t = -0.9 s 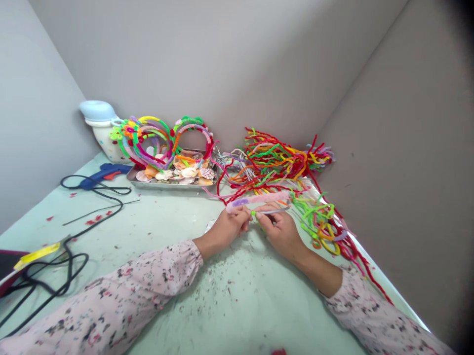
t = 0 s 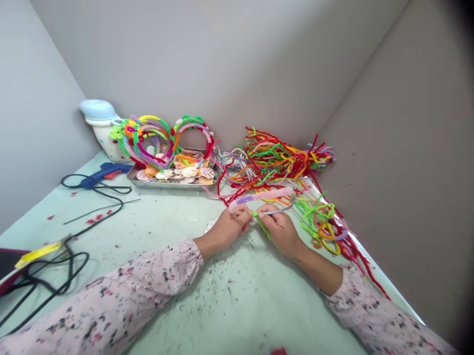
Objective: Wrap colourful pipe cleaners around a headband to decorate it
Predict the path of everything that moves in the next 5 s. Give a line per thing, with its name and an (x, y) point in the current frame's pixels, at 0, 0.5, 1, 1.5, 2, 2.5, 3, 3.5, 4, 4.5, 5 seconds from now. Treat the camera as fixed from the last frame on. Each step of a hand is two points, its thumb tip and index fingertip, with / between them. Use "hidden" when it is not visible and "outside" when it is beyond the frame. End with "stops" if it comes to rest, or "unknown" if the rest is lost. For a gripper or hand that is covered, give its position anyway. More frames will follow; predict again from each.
headband partly wrapped in pink and purple: (255, 197) (256, 201) (258, 200) (259, 201) (260, 204) (255, 195) (252, 186) (253, 187) (253, 189) (250, 183) (243, 178)

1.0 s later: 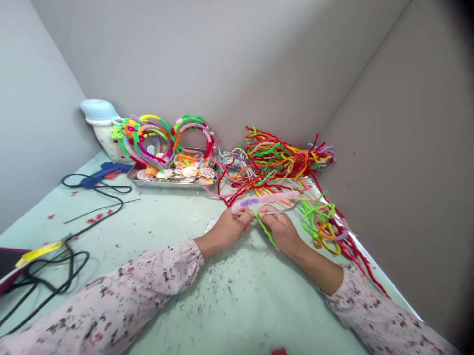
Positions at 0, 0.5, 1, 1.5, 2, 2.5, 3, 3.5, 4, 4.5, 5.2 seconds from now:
headband partly wrapped in pink and purple: (258, 200) (259, 200) (261, 203) (255, 195) (252, 186) (253, 186) (254, 189) (250, 183) (243, 178) (241, 175) (238, 172)
right hand: (260, 213)/(258, 220) (260, 213)/(259, 221) (258, 214)/(257, 222) (261, 213)/(260, 219) (259, 213)/(258, 215) (259, 213)/(257, 215) (258, 213)/(255, 215) (259, 212)/(257, 213) (258, 216)/(255, 211) stops

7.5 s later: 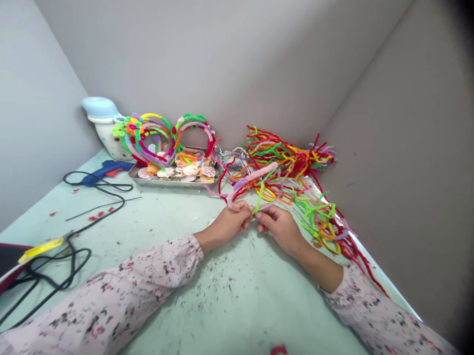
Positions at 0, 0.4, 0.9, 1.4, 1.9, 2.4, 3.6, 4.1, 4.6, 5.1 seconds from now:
headband partly wrapped in pink and purple: (247, 179) (253, 184) (258, 194) (258, 206) (265, 210) (266, 214) (268, 216) (252, 194) stops
lime green pipe cleaner: (260, 197) (256, 198) (255, 198) (256, 196) (255, 199) (256, 198) (256, 200) (253, 201) (252, 203) (252, 206)

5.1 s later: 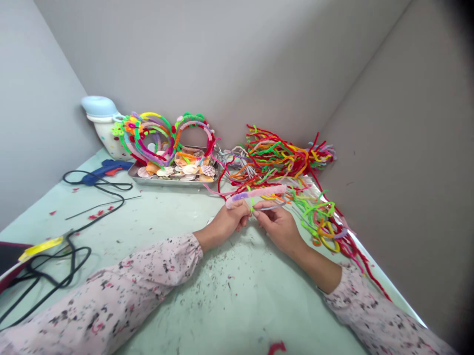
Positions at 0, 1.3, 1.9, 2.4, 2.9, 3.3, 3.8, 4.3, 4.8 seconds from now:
headband partly wrapped in pink and purple: (251, 194) (251, 200) (251, 206) stops
lime green pipe cleaner: (251, 205) (252, 209) (252, 212) (254, 215) stops
right hand: (256, 212)/(255, 208) (257, 211)/(254, 212) (257, 212)/(258, 220) (259, 211)/(254, 208) (260, 211)/(255, 210) stops

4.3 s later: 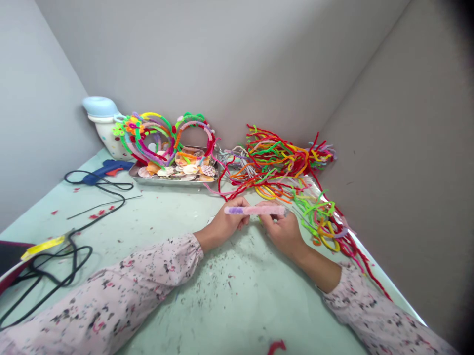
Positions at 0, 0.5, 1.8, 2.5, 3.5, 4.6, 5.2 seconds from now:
headband partly wrapped in pink and purple: (248, 210) (248, 208) (249, 206) (252, 206) (242, 195) (236, 195) (234, 199)
lime green pipe cleaner: (255, 217) (256, 216) (258, 220) (258, 225) (246, 230) (244, 233) (246, 236)
left hand: (250, 211)/(249, 217) (251, 211)/(249, 218) (250, 208)/(248, 218) (251, 211)/(249, 219) (242, 213)/(238, 220) (238, 220)/(233, 229) (238, 225)/(236, 232)
right hand: (261, 211)/(256, 209) (261, 210)/(257, 211) (260, 210)/(259, 216) (260, 209)/(267, 224) (249, 212)/(250, 221) (244, 220)/(248, 231) (244, 220)/(247, 233)

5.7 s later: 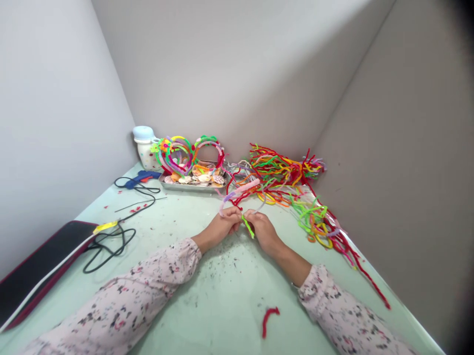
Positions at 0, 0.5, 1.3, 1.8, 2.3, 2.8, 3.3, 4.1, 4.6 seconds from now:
headband partly wrapped in pink and purple: (235, 193) (229, 184) (217, 184) (217, 186) (226, 185) (231, 197) (235, 196) stops
lime green pipe cleaner: (247, 226) (246, 222) (243, 211) (244, 209) (248, 208) (241, 201) (238, 204) stops
left hand: (242, 217)/(241, 222) (240, 217)/(239, 222) (238, 214)/(236, 219) (239, 212)/(237, 219) (240, 206)/(237, 210) (236, 210)/(237, 203) (242, 215)/(243, 215) stops
right hand: (246, 215)/(248, 225) (245, 212)/(244, 222) (242, 216)/(241, 216) (244, 215)/(242, 210) (249, 208)/(250, 212) stops

